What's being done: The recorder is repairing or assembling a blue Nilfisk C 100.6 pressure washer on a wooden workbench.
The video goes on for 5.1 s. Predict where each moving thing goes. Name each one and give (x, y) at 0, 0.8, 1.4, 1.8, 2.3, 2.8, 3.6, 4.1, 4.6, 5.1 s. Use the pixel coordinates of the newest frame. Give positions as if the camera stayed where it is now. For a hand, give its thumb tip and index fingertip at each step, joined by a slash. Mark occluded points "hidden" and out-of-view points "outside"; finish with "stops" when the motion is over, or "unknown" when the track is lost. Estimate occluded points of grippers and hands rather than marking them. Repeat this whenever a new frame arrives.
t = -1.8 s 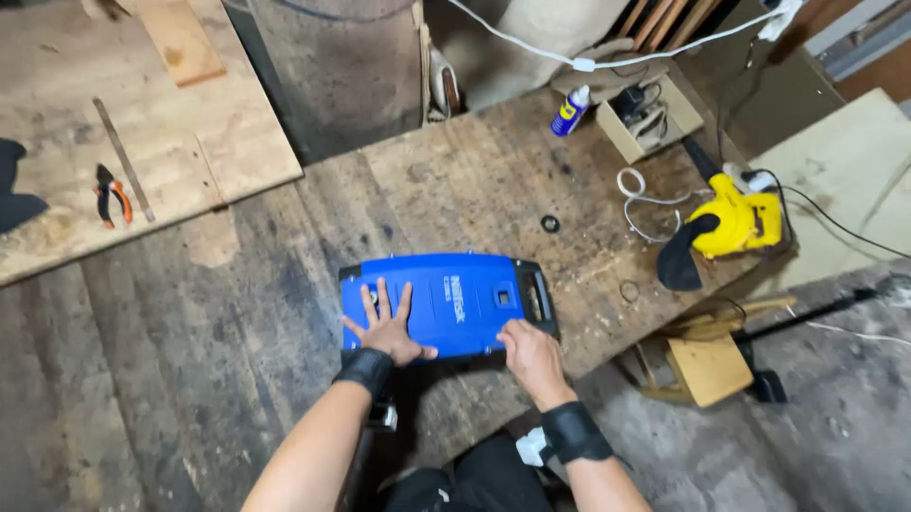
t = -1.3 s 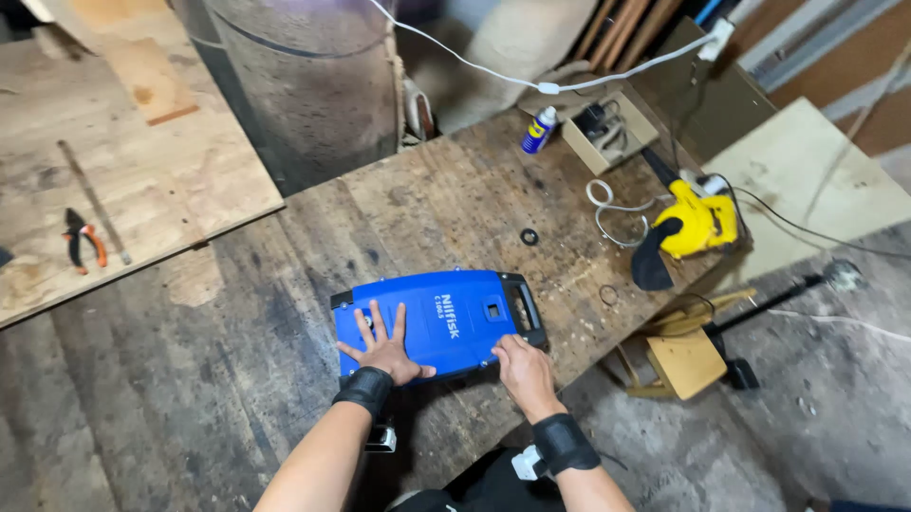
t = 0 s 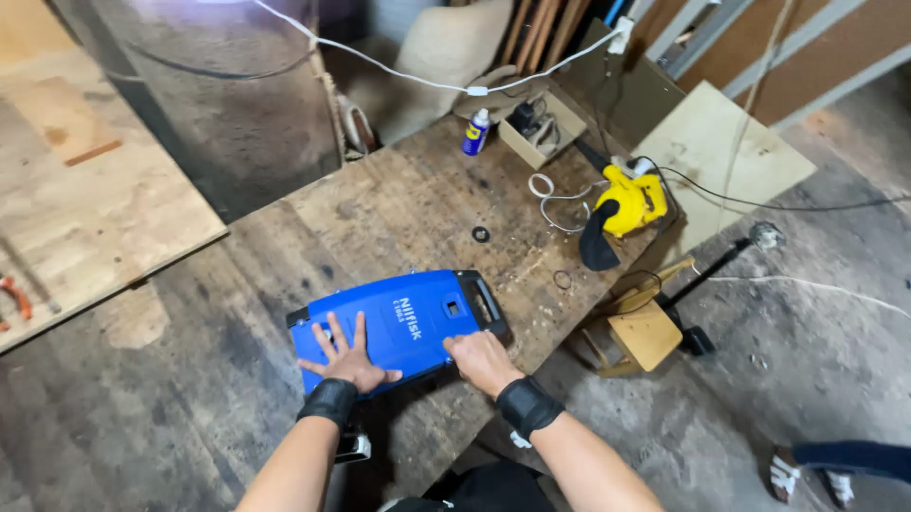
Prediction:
left hand: (402, 380)/(356, 317) (403, 377)/(358, 311) (406, 375)/(360, 310) (407, 377)/(360, 313) (408, 377)/(361, 312) (408, 377)/(362, 314) (395, 395)/(347, 332) (390, 381)/(343, 317) (388, 388)/(335, 326) (388, 393)/(344, 322)
right hand: (459, 358)/(456, 353) (456, 352)/(446, 350) (447, 334)/(454, 338) (461, 353)/(461, 349) (460, 343)/(471, 354) (476, 341)/(474, 337) (517, 434)/(521, 433) (574, 445)/(577, 444) (533, 409)/(536, 400) (497, 408)/(502, 378)

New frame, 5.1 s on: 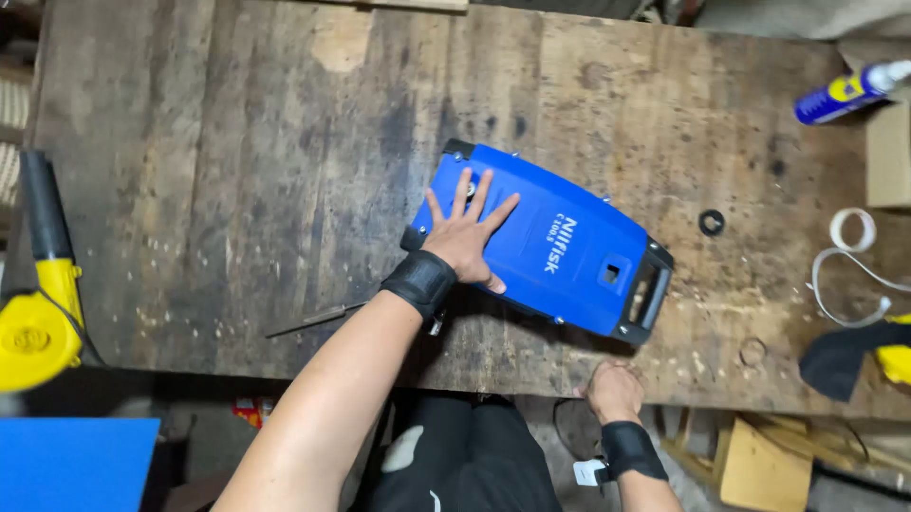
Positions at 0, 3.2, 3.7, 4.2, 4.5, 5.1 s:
small dark hex key: hidden hidden hidden hidden (640, 478) (673, 452)
right hand: (576, 393)/(606, 373) (715, 498)/(736, 448) (683, 454)/(696, 440) (645, 485)/(665, 456) outside/(658, 480) (670, 443)/(672, 433)

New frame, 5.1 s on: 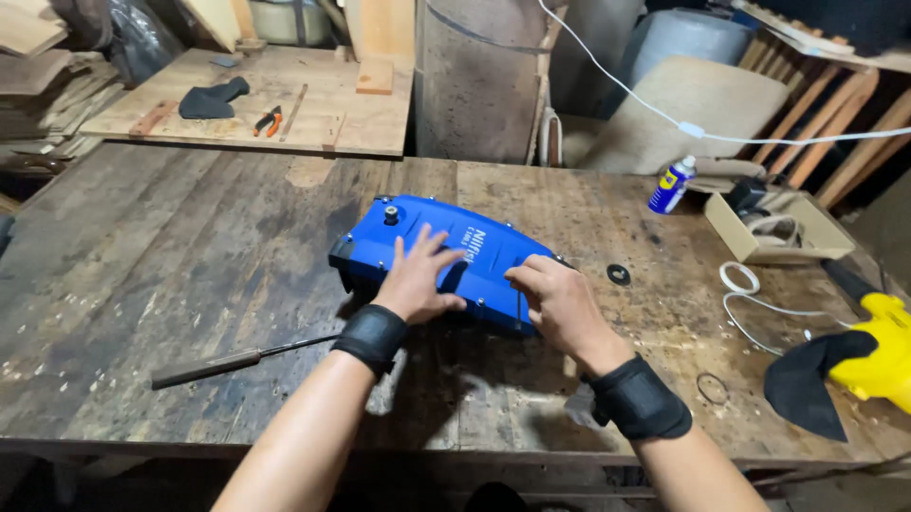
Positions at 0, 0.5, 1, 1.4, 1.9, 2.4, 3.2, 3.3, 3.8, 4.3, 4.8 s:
small dark hex key: (518, 303) (498, 298) (528, 277) (531, 282) (530, 282) (527, 290) (533, 285) (535, 286) (532, 286) (529, 285) (518, 277)
left hand: (464, 302)/(459, 254) (488, 322)/(498, 286) (515, 314)/(517, 277) (514, 308)/(518, 271) (518, 310)/(521, 274) (521, 309)/(520, 275) (523, 312)/(522, 275) (524, 312)/(522, 276) (523, 300)/(524, 289) (524, 302)/(521, 294) (527, 308)/(523, 299)
right hand: (514, 295)/(509, 274) (513, 286)/(505, 274) (538, 272)/(532, 259) (538, 276)/(533, 264) (535, 271)/(530, 259) (530, 282)/(530, 270) (543, 278)/(537, 265) (540, 276)/(543, 269) (523, 274)/(535, 283) (553, 292)/(523, 276) (521, 273)/(525, 273)

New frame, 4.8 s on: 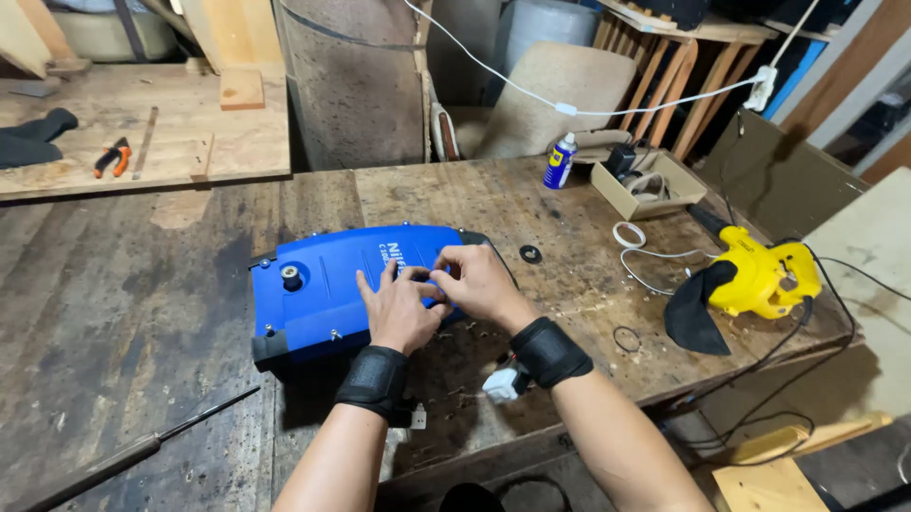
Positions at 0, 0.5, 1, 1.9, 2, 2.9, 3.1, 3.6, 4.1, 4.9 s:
left hand: (448, 309)/(442, 301) (449, 309)/(442, 304) (435, 304)/(435, 297) (446, 311)/(441, 299) (445, 308)/(440, 297) (448, 311)/(441, 303) (445, 309)/(440, 300) (444, 310)/(440, 301) (442, 309)/(441, 294) (343, 339)/(340, 298)
right hand: (433, 277)/(437, 276) (452, 279)/(440, 266) (431, 284)/(438, 278) (433, 284)/(448, 279) (428, 277)/(448, 277) (450, 293)/(458, 281) (440, 288)/(455, 296) (460, 291)/(438, 277) (432, 283)/(444, 279) (419, 271)/(425, 272)

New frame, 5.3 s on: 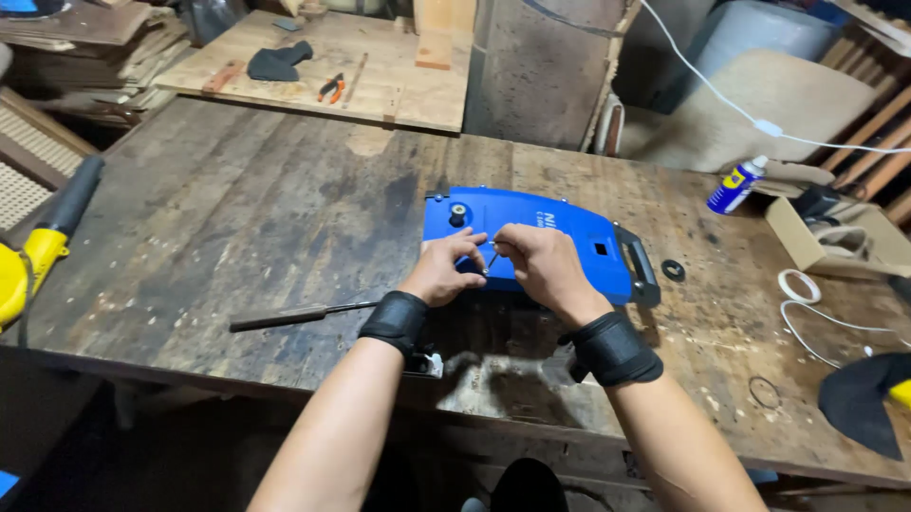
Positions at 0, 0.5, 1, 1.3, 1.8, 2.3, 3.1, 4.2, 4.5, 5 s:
right hand: (502, 245)/(501, 239) (492, 244)/(496, 242) (488, 238)/(495, 239) (484, 238)/(497, 242) (489, 247)/(495, 235) (499, 256)/(483, 242) (481, 238)/(495, 247) (481, 242)/(486, 239) (481, 246)/(492, 246) (491, 261)/(481, 247)

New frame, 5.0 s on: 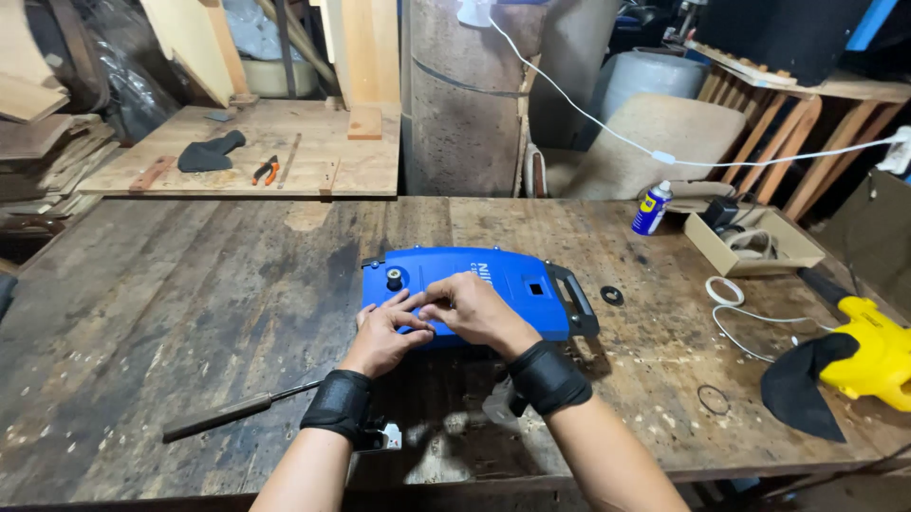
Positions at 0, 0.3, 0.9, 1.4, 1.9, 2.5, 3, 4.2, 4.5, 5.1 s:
right hand: (424, 315)/(412, 304) (406, 296)/(416, 301) (417, 304)/(425, 302) (418, 305)/(430, 305) (425, 311)/(434, 304) (428, 325)/(414, 309) (424, 317)/(415, 299) (435, 327)/(426, 308) (412, 302)/(424, 305) (430, 317)/(436, 302)

